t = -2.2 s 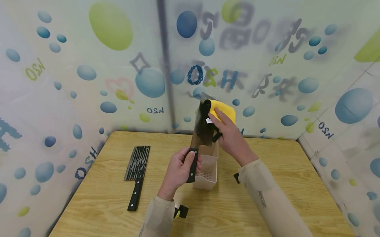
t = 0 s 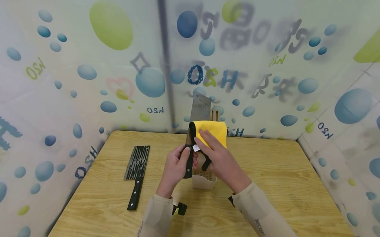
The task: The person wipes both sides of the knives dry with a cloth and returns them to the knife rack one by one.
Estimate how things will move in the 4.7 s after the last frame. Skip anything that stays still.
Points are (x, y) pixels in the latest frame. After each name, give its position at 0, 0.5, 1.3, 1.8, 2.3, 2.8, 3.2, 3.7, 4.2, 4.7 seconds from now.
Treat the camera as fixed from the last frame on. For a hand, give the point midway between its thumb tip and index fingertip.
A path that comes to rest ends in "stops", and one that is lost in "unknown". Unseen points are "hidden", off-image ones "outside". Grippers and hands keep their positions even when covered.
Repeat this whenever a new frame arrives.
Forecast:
plain steel cleaver with black handle: (192, 134) (192, 135) (199, 136) (200, 135) (201, 135) (199, 135) (198, 138) (198, 138) stops
yellow cloth with black trim: (210, 136) (208, 134) (216, 123) (216, 126) (216, 126) (212, 129) (211, 132) (210, 132) (213, 127) (211, 128)
left hand: (190, 149) (191, 151) (194, 153) (196, 153) (199, 154) stops
right hand: (201, 147) (202, 146) (210, 132) (208, 135) (209, 135) (204, 141) (205, 146) (202, 146) (208, 139) (206, 139)

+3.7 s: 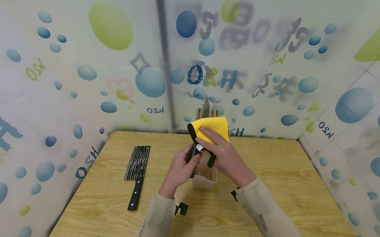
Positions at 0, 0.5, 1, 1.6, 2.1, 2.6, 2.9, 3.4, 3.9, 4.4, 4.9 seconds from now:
plain steel cleaver with black handle: (198, 138) (201, 138) (201, 137) (203, 137) (205, 137) (206, 138) (206, 139) (203, 137) (203, 136) (201, 135) (197, 132)
yellow cloth with black trim: (210, 132) (213, 127) (211, 128) (215, 120) (218, 114) (220, 110) (221, 111) (217, 117) (219, 115) (218, 118) (215, 126)
left hand: (198, 149) (200, 155) (199, 152) (200, 156) (201, 158) (201, 160) (201, 159) (199, 157) (198, 157) (196, 154) (193, 152)
right hand: (201, 146) (208, 139) (206, 139) (208, 129) (211, 122) (215, 115) (215, 117) (210, 125) (213, 122) (212, 126) (206, 135)

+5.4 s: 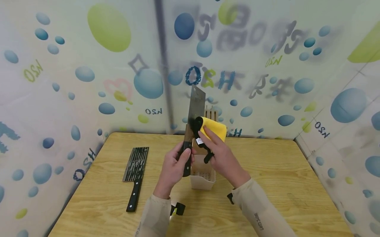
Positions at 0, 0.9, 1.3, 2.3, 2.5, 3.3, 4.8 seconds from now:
plain steel cleaver with black handle: (192, 130) (195, 132) (192, 132) (195, 132) (196, 132) (195, 128) (188, 122)
yellow cloth with black trim: (211, 132) (211, 127) (207, 131) (210, 127) (212, 127) (228, 131) (240, 149)
left hand: (189, 149) (193, 150) (191, 149) (193, 151) (193, 152) (189, 148) (183, 134)
right hand: (203, 142) (202, 138) (199, 142) (204, 138) (207, 136) (230, 125) (241, 151)

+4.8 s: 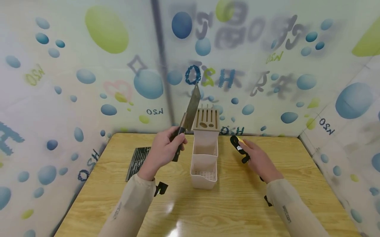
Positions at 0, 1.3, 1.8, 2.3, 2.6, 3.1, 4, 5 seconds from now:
plain steel cleaver with black handle: (187, 122) (189, 120) (188, 120) (189, 121) (189, 120) (188, 117) (190, 117) (192, 114)
yellow cloth with black trim: (241, 148) (245, 167) stops
left hand: (182, 134) (183, 131) (181, 130) (180, 130) (179, 129) (179, 120) (181, 116) (179, 112)
right hand: (242, 150) (232, 171) (225, 157) (215, 147) (210, 147) stops

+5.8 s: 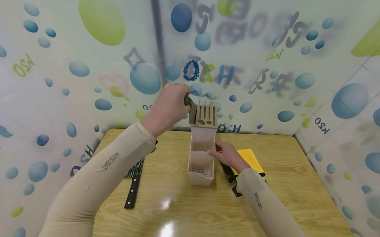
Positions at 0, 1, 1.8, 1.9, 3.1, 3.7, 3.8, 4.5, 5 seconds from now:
left hand: (183, 103) (188, 93) (190, 91) (190, 91) (193, 92) (194, 94) (194, 95) (194, 96) (194, 98)

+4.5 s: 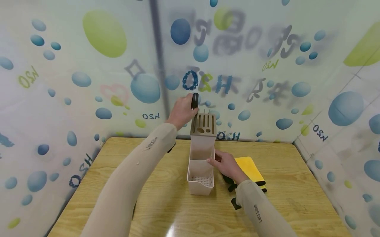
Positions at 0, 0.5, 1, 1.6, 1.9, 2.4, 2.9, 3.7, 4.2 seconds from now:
left hand: (193, 104) (193, 106) (193, 106) (187, 109) (182, 116) (176, 129) (167, 140) (146, 159) (140, 167)
right hand: (206, 154) (206, 154) (206, 154) (206, 154) (206, 154) (206, 154) (209, 156) (231, 166) (234, 174)

